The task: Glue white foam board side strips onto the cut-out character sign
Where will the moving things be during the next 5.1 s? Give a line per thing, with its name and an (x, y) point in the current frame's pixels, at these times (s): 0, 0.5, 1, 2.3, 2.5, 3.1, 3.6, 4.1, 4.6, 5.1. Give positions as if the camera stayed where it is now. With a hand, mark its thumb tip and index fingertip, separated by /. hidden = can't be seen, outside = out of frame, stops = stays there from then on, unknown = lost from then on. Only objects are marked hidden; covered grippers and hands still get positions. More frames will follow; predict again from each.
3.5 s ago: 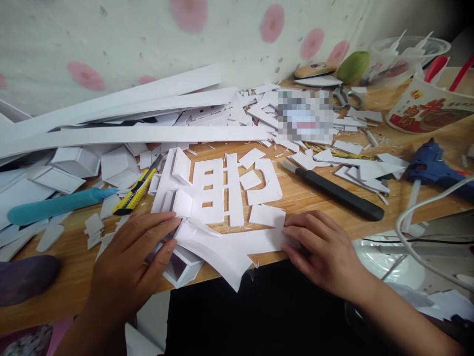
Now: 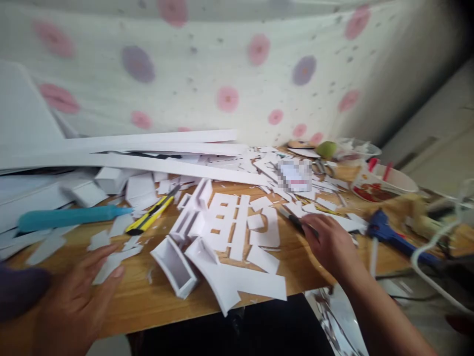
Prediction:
black utility knife: (298, 223) (339, 268) (339, 268) (339, 268) (339, 268) (305, 232) (320, 227) (348, 343) outside outside
small white foam board rectangle: hidden (296, 206) (272, 260) (239, 296) (272, 249) (303, 259) stops
right hand: (304, 227)/(297, 225) (301, 204)/(295, 196) (275, 257)/(279, 250) (248, 290)/(249, 289) (279, 251)/(276, 244) (309, 244)/(305, 234) (322, 233)/(314, 220) (317, 316)/(296, 300) (297, 316)/(280, 318) (294, 320)/(277, 321)

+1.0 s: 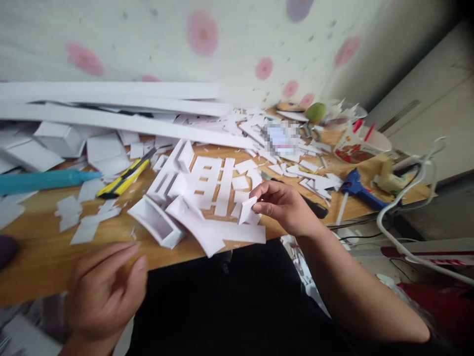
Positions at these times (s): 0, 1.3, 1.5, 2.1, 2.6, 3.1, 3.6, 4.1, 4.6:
black utility knife: (310, 204) (310, 204) (310, 204) (281, 187) (295, 182) (302, 263) (290, 281) (283, 294) (277, 299)
white foam board character sign: (201, 200) (201, 200) (201, 200) (204, 202) (192, 200) (200, 189) (195, 194) (191, 194) (190, 193)
small white foam board rectangle: (247, 210) (218, 243) (250, 203) (279, 212) stops
left hand: (148, 261)/(146, 254) (203, 257)/(204, 257) (195, 260)/(197, 254) (141, 227)/(175, 210) (173, 241)/(184, 218) (228, 244)/(237, 217) (238, 244)/(246, 216) stops
right hand: (251, 207)/(255, 201) (226, 238)/(227, 238) (257, 205)/(254, 199) (286, 200)/(283, 192) (297, 189)/(292, 178) (285, 250)/(269, 242) (268, 252)/(254, 256) (265, 254)/(251, 258) (260, 258)/(248, 262)

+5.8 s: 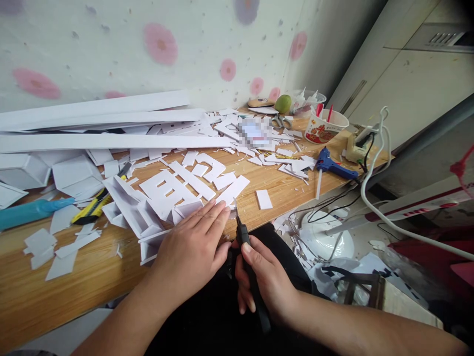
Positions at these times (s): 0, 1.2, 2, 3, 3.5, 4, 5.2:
black utility knife: (251, 271) (247, 273) (248, 274) (242, 279) (245, 283) (242, 285) (260, 270)
right hand: (243, 242)/(236, 252) (238, 247)/(235, 255) (243, 247)/(235, 254) (234, 248)/(232, 256) (241, 251)/(235, 258) (238, 252)/(230, 259) (261, 234)/(244, 243)

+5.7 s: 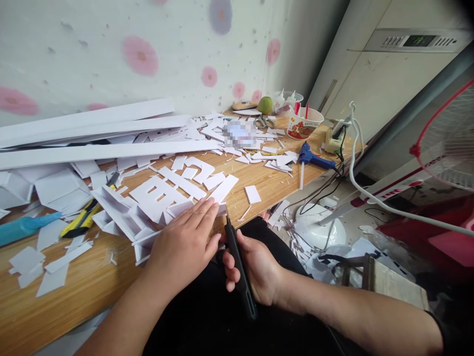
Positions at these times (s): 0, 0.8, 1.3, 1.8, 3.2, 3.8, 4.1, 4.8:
black utility knife: (239, 267) (239, 273) (246, 262) (238, 271) (247, 246) (236, 260) (232, 272) (235, 278)
right hand: (235, 230)/(216, 240) (236, 229)/(215, 244) (242, 215)/(221, 230) (236, 232)/(219, 245) (241, 227)/(239, 220) (227, 249)/(231, 219) (223, 253)/(229, 224) (224, 253)/(227, 227)

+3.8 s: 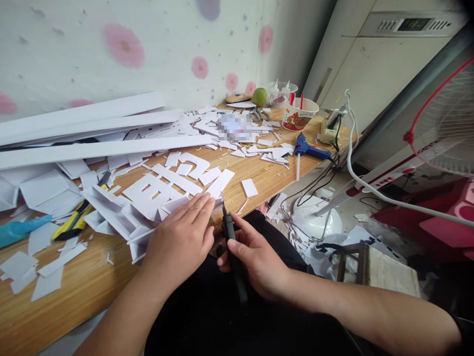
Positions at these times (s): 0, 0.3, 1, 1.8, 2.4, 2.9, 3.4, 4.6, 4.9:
black utility knife: (234, 253) (231, 266) (235, 271) (234, 270) stops

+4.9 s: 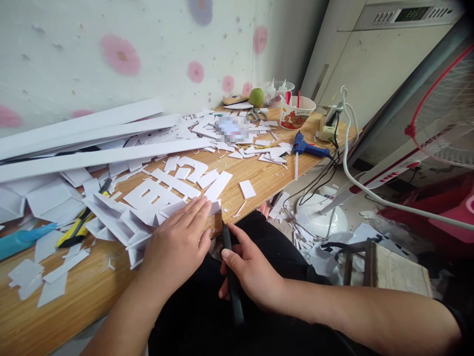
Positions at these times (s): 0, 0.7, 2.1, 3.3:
black utility knife: (232, 271) (236, 268) (250, 165) (264, 173)
white foam board character sign: (154, 201) (156, 200) (159, 208) (167, 206)
left hand: (205, 226)/(210, 202) (205, 226)/(211, 202) (151, 259)/(165, 231) (137, 250)/(115, 218)
right hand: (221, 250)/(225, 224) (220, 248)/(224, 222) (252, 184)/(248, 174) (236, 191)/(226, 186)

